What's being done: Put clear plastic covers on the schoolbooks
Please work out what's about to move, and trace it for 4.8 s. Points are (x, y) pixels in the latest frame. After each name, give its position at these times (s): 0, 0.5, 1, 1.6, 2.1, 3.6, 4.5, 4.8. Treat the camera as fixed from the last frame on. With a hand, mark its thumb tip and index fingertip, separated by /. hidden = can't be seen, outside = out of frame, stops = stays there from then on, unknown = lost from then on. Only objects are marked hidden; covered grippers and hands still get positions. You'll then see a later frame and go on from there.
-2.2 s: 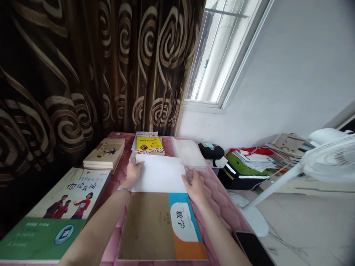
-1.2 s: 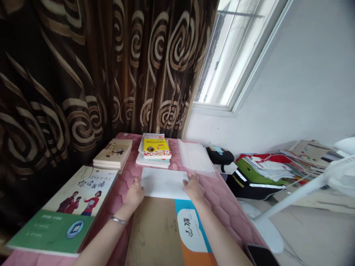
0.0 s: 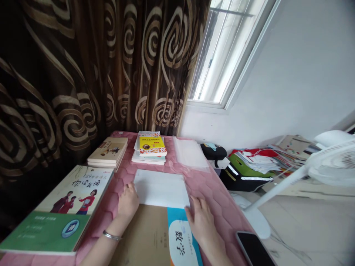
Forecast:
left hand: (130, 192)/(133, 187) (145, 196)/(153, 187) (157, 185)/(155, 173) (155, 183)/(154, 172) (155, 182)/(155, 173) (161, 182)/(159, 172) (153, 191)/(153, 182) (155, 193)/(153, 186)
right hand: (186, 205)/(188, 196) (167, 202)/(166, 191) (167, 201)/(167, 191) (158, 178)/(163, 171) (168, 178)/(173, 172) (169, 177)/(174, 172) (170, 179)/(174, 173) (142, 178)/(150, 175)

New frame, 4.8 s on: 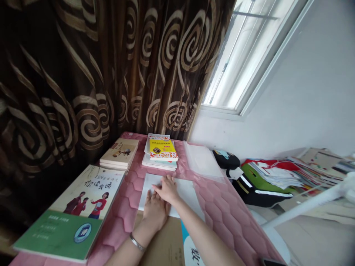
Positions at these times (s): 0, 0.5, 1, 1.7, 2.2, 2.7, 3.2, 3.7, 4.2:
left hand: (168, 201)/(165, 192) (166, 204)/(164, 192) (168, 203)/(164, 192) (168, 203)/(164, 192) (168, 201)/(164, 189) (194, 206)/(189, 193) unknown
right hand: (154, 183)/(161, 180) (146, 172)/(156, 168) (145, 176)/(153, 173) (146, 176)/(153, 174) (178, 187)/(180, 183) (193, 192)/(195, 190) (191, 180)/(195, 184) (191, 180)/(195, 185) unknown

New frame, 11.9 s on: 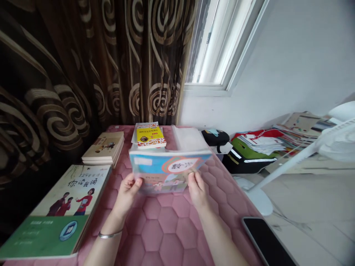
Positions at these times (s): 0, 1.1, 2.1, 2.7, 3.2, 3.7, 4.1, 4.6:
blue math textbook with clear plastic cover: (166, 171) (161, 194) (159, 195) (160, 194) (160, 195) (159, 194) (156, 185) (160, 187)
left hand: (143, 178)/(145, 175) (140, 185)/(140, 188) (141, 173)/(140, 169) unknown
right hand: (189, 171)/(183, 166) (177, 179)/(176, 185) (177, 181)/(177, 181) (178, 177)/(176, 178) (177, 177)/(174, 180) (177, 178)/(175, 176) (174, 176)/(171, 177) (177, 178)/(175, 182)

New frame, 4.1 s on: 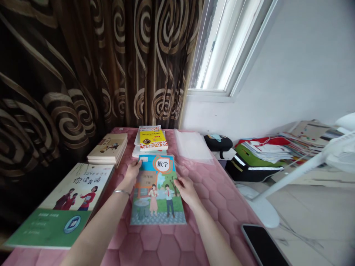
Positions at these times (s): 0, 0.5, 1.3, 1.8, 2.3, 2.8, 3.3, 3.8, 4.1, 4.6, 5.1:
blue math textbook with clear plastic cover: (157, 186) (160, 189) (159, 192) stops
left hand: (145, 159)/(143, 164) (142, 181)/(142, 176) unknown

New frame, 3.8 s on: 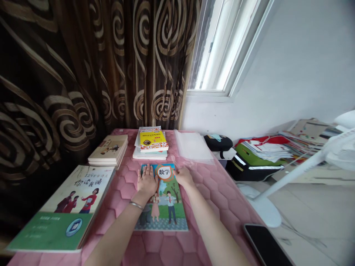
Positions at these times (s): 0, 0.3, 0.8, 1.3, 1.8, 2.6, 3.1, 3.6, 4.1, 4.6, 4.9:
blue math textbook with clear plastic cover: (159, 194) (159, 194) (159, 195) (159, 195) (159, 195) (159, 195) (160, 195) (161, 194) (162, 195) (160, 193) (176, 168)
left hand: (156, 175)/(152, 167) (155, 176)/(151, 167) (155, 176)/(151, 167) (153, 173)/(150, 165) (158, 209)/(158, 192) (143, 194)/(147, 190) (140, 186)/(140, 179) (140, 187)/(139, 181) (163, 202)/(165, 188) (154, 193)/(154, 180) (147, 185)/(148, 176)
right hand: (174, 171)/(175, 177) (174, 171)/(175, 175) (163, 184)/(163, 174) (164, 183)/(165, 173) (164, 183)/(165, 173) (165, 203)/(163, 192) (177, 190)/(177, 187) unknown

